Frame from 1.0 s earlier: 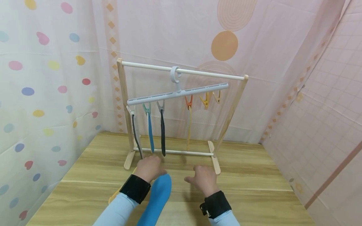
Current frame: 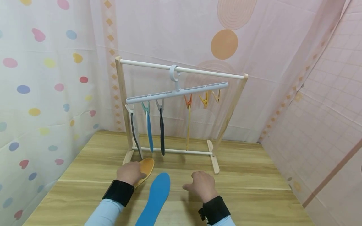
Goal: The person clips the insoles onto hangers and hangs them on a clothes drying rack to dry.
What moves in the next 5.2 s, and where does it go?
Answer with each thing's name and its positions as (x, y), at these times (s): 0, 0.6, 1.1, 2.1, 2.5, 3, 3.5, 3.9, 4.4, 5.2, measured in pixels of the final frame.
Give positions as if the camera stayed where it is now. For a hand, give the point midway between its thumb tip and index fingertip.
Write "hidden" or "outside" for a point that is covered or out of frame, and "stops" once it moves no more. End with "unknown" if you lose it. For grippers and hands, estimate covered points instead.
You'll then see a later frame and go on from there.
left hand: (135, 174) (127, 176) (130, 175) (133, 171) stops

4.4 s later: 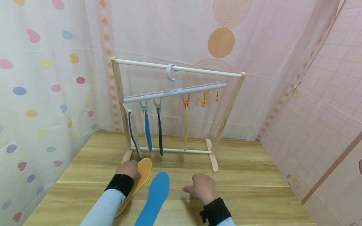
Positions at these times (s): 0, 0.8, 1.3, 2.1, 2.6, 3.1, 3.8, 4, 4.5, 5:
orange insole: (136, 184) (136, 183) (136, 183) (139, 175) (141, 171) (143, 170) (149, 166) (150, 166) (153, 163) (158, 161)
left hand: (131, 173) (130, 171) (128, 170) (133, 164) (135, 160) (139, 156) (145, 154) (146, 153) (149, 151) (151, 151)
right hand: (180, 184) (180, 184) (179, 183) (179, 183) (179, 182) (180, 180) (182, 177) (182, 176) (184, 172) (186, 168)

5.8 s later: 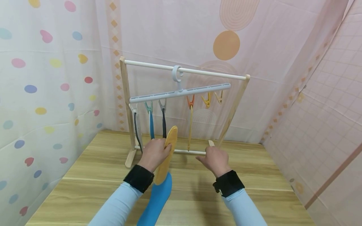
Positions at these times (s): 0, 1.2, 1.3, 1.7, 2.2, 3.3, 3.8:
orange insole: (166, 156) (178, 147) (178, 146) (181, 144) (184, 143) (190, 142) (191, 142)
left hand: (161, 146) (171, 139) (171, 139) (173, 137) (176, 135) (183, 134) (185, 136)
right hand: (194, 159) (199, 139) (199, 137) (201, 128) (201, 117) (196, 103) (196, 99)

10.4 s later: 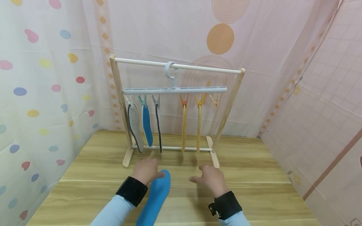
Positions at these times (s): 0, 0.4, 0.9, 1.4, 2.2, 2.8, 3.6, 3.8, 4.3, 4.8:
left hand: (153, 172) (150, 178) (150, 184) (151, 185) (150, 185) (151, 185) (152, 184) (153, 186) (154, 181) (156, 174)
right hand: (186, 173) (185, 179) (185, 186) (185, 191) (185, 192) (185, 190) (185, 188) stops

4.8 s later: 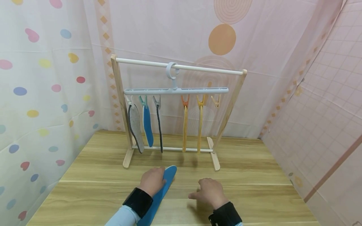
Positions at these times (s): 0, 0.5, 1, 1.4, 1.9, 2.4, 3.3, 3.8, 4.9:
blue insole: (158, 196) (160, 193) (163, 186) (166, 182) (170, 178) (174, 175) (180, 171) (185, 169) (193, 163)
left hand: (157, 175) (161, 173) (164, 168) (166, 165) (169, 162) (172, 160) (178, 159) (183, 156) (189, 152)
right hand: (186, 189) (187, 188) (187, 187) (188, 186) (188, 186) (190, 183) (194, 174) (198, 170) (206, 153)

